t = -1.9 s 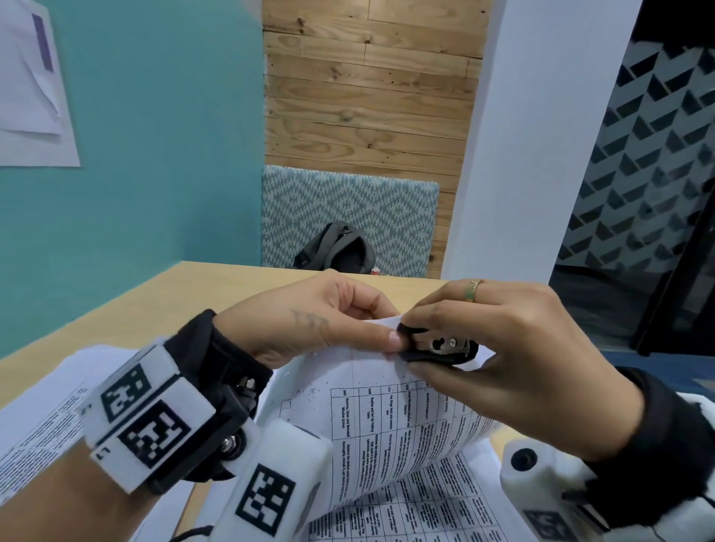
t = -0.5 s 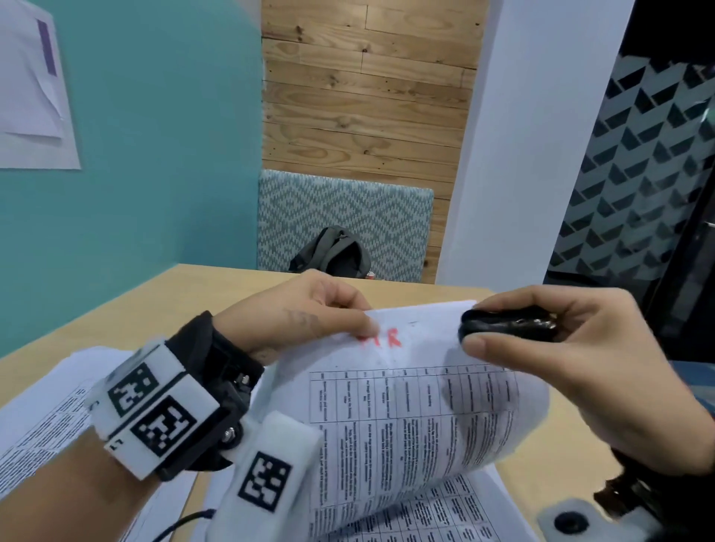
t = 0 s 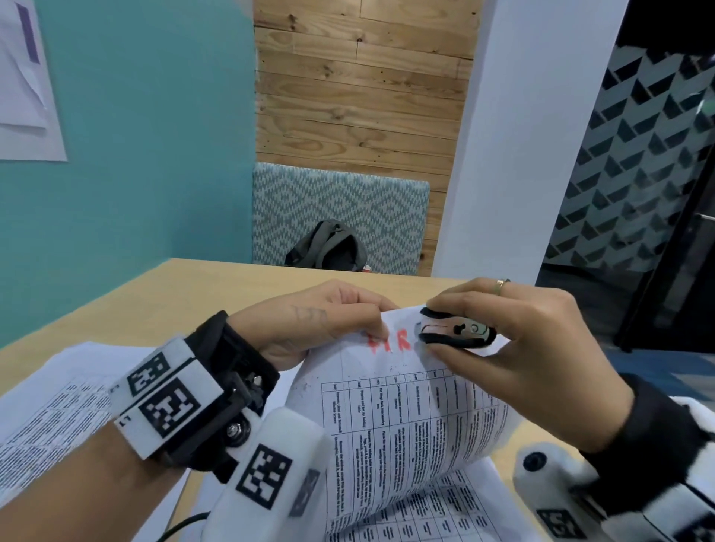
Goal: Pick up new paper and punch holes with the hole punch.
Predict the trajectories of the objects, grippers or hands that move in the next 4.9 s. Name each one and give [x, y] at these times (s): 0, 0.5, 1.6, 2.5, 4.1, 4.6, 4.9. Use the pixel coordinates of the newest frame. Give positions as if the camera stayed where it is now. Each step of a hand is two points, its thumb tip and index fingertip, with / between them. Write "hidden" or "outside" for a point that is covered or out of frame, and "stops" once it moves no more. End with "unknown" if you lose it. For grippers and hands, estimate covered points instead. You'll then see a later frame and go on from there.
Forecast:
small black hole punch: [456, 331] [448, 332] [449, 341] [476, 342] [520, 353] [475, 353] [437, 425]
printed paper marked HR in red: [397, 419] [400, 422] [400, 436] [414, 436] [417, 398] hidden [137, 418]
left hand: [387, 336]/[413, 342] [387, 343]/[414, 349] [421, 349]/[420, 356] [437, 354]/[423, 362] [310, 292]/[314, 238] [188, 115]/[185, 113] unknown
right hand: [431, 350]/[425, 317] [431, 360]/[419, 317] [419, 368]/[413, 334] [440, 412]/[438, 338] [597, 419]/[492, 333] [516, 372]/[460, 319] [426, 415]/[416, 425]

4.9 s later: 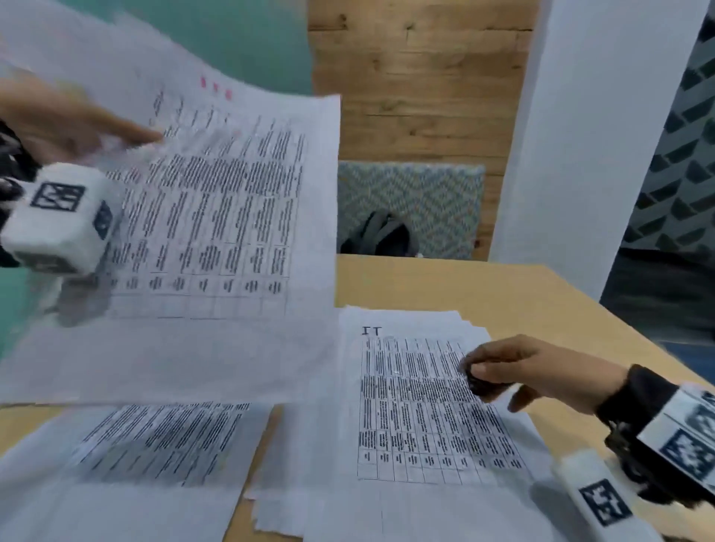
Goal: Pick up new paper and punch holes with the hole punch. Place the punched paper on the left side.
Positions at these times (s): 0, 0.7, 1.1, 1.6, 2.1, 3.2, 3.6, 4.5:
small black hole punch: [478, 380] [496, 403] [496, 404] [496, 402] [510, 369] [537, 256] [562, 276] [578, 291]
printed paper marked HR in red: [284, 272] [223, 397] stops
printed paper marked I.T: [425, 408] [425, 408] [425, 408] [430, 393] [427, 347] [430, 220] [439, 233] [443, 281]
right hand: [468, 370]/[458, 379] [483, 397]/[482, 411] [485, 400]/[473, 408] [485, 400]/[473, 408] [495, 364]/[487, 373] [573, 246]/[517, 240] [614, 264]/[545, 270] [622, 282]/[544, 287]

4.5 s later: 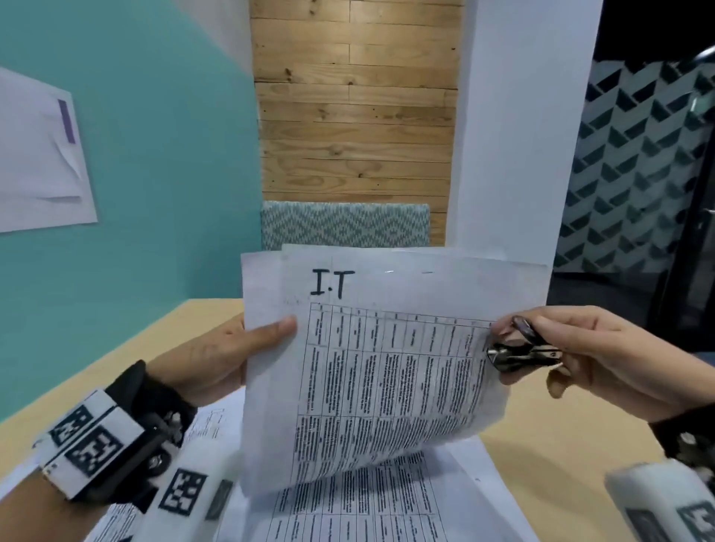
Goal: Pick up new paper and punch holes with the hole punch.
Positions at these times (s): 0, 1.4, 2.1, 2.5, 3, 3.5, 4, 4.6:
small black hole punch: [522, 350] [497, 358] [403, 356] [400, 360] [405, 360] [405, 360] [402, 364] [414, 359]
printed paper marked I.T: [385, 374] [375, 416] [362, 446] [357, 449] [358, 449] [355, 451] [353, 455] [359, 449]
left hand: [296, 341]/[331, 321] [370, 326]/[359, 334] [377, 347]/[378, 360] [375, 347]/[379, 367] [376, 348]/[383, 365] [375, 350]/[381, 367] [375, 352]/[377, 372] [387, 361]/[381, 365]
right hand: [560, 345]/[491, 343] [521, 352]/[473, 347] [396, 382]/[379, 336] [397, 380]/[376, 342] [392, 380]/[378, 345] [389, 385]/[382, 349] [383, 385]/[380, 351] [386, 380]/[387, 354]

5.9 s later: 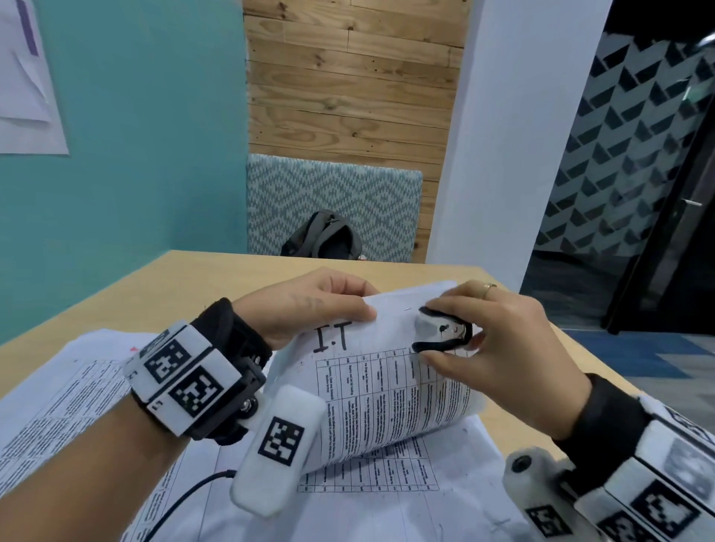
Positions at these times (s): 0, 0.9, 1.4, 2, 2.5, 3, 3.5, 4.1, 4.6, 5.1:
small black hole punch: [444, 331] [438, 327] [443, 328] [449, 331] [460, 332] [467, 327] [488, 318] [486, 365] [487, 327] [505, 280]
printed paper marked I.T: [380, 386] [385, 401] [384, 399] [384, 402] [394, 401] [397, 394] [394, 385] [382, 378] [374, 341] [365, 257]
left hand: [377, 315]/[389, 321] [386, 334]/[390, 354] [385, 332]/[396, 351] [415, 330]/[419, 337] [423, 323]/[411, 342] [441, 333]/[431, 333] [402, 318]/[394, 330] [389, 314]/[388, 321] [352, 298]/[353, 270] [302, 260]/[301, 233]
right hand: [423, 356]/[417, 316] [422, 352]/[413, 311] [423, 342]/[418, 315] [420, 355]/[416, 321] [433, 353]/[425, 317] [436, 351]/[434, 317] [458, 343]/[454, 310] [465, 397]/[454, 351] [520, 373]/[454, 315] [547, 321]/[479, 266]

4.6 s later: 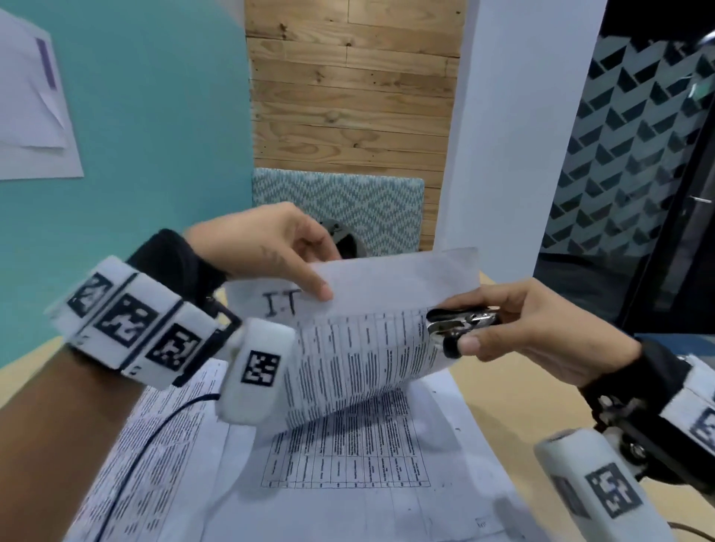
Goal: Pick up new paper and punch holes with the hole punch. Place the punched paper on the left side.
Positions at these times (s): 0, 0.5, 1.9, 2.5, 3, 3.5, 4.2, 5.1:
small black hole punch: [461, 325] [477, 281] [448, 421] [456, 422] [458, 350] [487, 218] [487, 275] [476, 341]
printed paper marked I.T: [357, 341] [348, 266] [65, 401] stops
unlabeled paper with printed table: [352, 447] [352, 447] [352, 447] [379, 400] [371, 333] [376, 238] [364, 261] [375, 362]
left hand: [339, 301]/[342, 276] [292, 267]/[293, 244] [306, 331]/[313, 314] [328, 331]/[319, 320] [332, 240]/[322, 240] [361, 124]/[347, 123] [268, 264]/[306, 238] [355, 317]/[350, 316]
right hand: [486, 366]/[435, 315] [509, 316]/[458, 268] [436, 430]/[423, 433] [443, 428]/[427, 433] [445, 353]/[434, 356] [500, 218]/[466, 198] [543, 288]/[461, 247] [498, 338]/[442, 326]

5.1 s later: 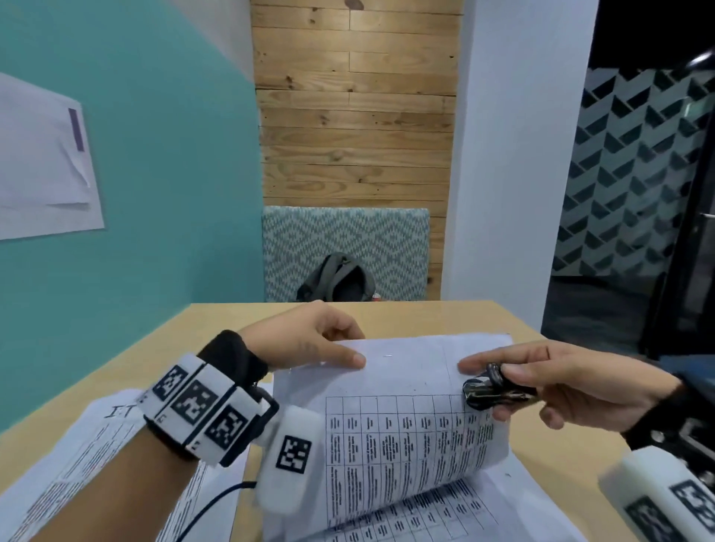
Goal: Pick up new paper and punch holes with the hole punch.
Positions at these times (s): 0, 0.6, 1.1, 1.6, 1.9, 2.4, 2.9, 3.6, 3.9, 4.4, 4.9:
small black hole punch: [497, 390] [407, 348] [391, 372] [393, 373] [395, 372] [398, 371] [410, 367] [448, 377] [427, 373] [419, 379] [422, 381]
unlabeled paper with printed table: [397, 430] [375, 440] [368, 446] [370, 448] [371, 447] [366, 446] [372, 441] [371, 438] [384, 446] stops
left hand: [370, 363]/[364, 362] [364, 367]/[364, 374] [374, 361]/[374, 370] [376, 363]/[374, 371] [370, 360]/[376, 372] [373, 378]/[375, 378] [384, 373]/[380, 375] [362, 375]/[376, 372] [371, 387]/[394, 387] [369, 383]/[397, 391] [371, 386]/[398, 392]
right hand: [521, 390]/[460, 372] [391, 380]/[376, 342] [378, 407]/[361, 360] [379, 401]/[365, 366] [379, 394]/[372, 369] [378, 389]/[367, 373] [388, 393]/[377, 365] [425, 405]/[414, 374] [408, 405]/[396, 364] [403, 412]/[387, 366] [406, 409]/[392, 371]

